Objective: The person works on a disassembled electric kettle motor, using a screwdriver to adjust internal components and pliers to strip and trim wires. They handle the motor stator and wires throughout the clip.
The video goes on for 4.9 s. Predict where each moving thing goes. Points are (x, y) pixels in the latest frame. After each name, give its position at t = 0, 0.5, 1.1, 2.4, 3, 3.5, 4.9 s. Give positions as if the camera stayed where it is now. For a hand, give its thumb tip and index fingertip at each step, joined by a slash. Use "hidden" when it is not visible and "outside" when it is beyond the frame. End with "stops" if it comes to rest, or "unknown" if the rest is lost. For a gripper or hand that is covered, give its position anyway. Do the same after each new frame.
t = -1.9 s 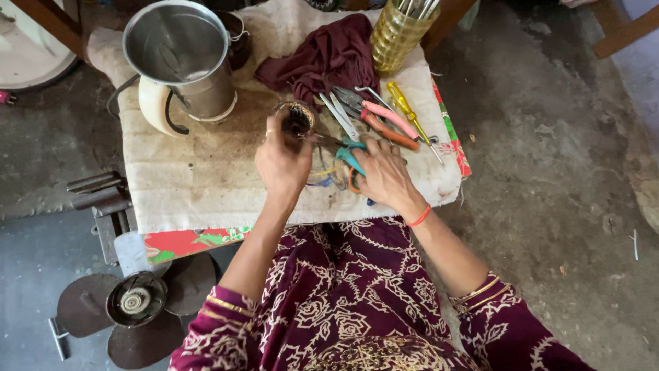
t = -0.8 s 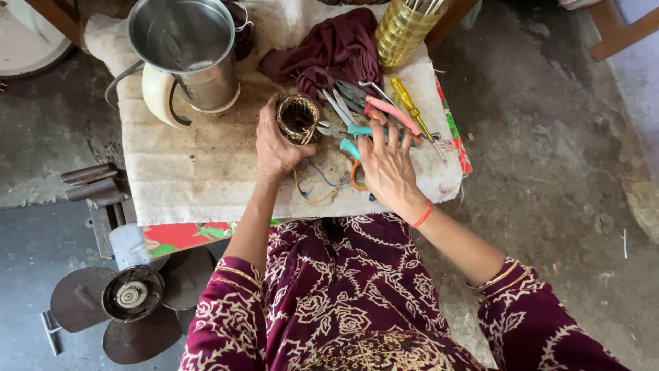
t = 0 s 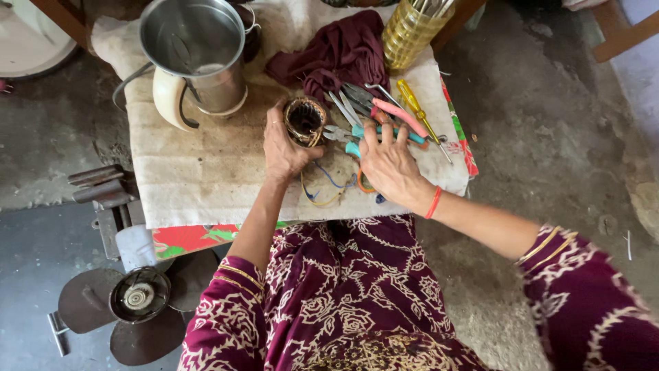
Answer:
left hand: (321, 148)/(284, 98) (320, 147)/(284, 101) (321, 146)/(284, 98) (324, 147)/(283, 97) (323, 149)/(287, 103) (322, 149)/(286, 103) (317, 153)/(272, 77)
right hand: (369, 156)/(374, 136) (376, 161)/(379, 150) (371, 166)/(363, 156) (387, 156)/(378, 134) (384, 143)/(388, 125) (386, 148)/(392, 138) (367, 167)/(365, 158)

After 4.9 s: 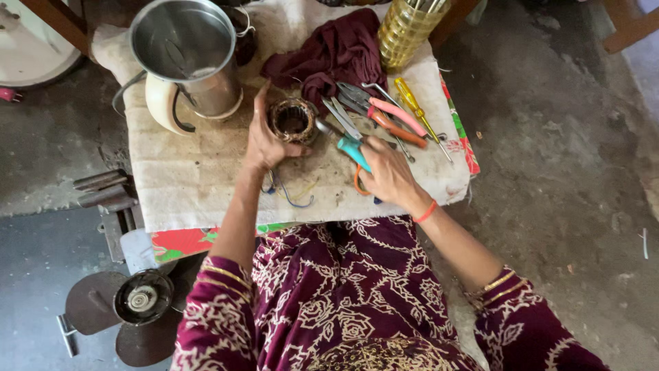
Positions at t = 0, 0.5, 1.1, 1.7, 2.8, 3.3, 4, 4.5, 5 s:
left hand: (312, 153)/(265, 79) (305, 145)/(275, 95) stops
right hand: (363, 166)/(361, 156) (358, 180)/(361, 161) (351, 163)/(362, 149) (359, 173)/(368, 158) (356, 182)/(342, 174) (363, 171)/(353, 167) (363, 165)/(358, 164) (366, 151)/(356, 154) (360, 150)/(355, 153)

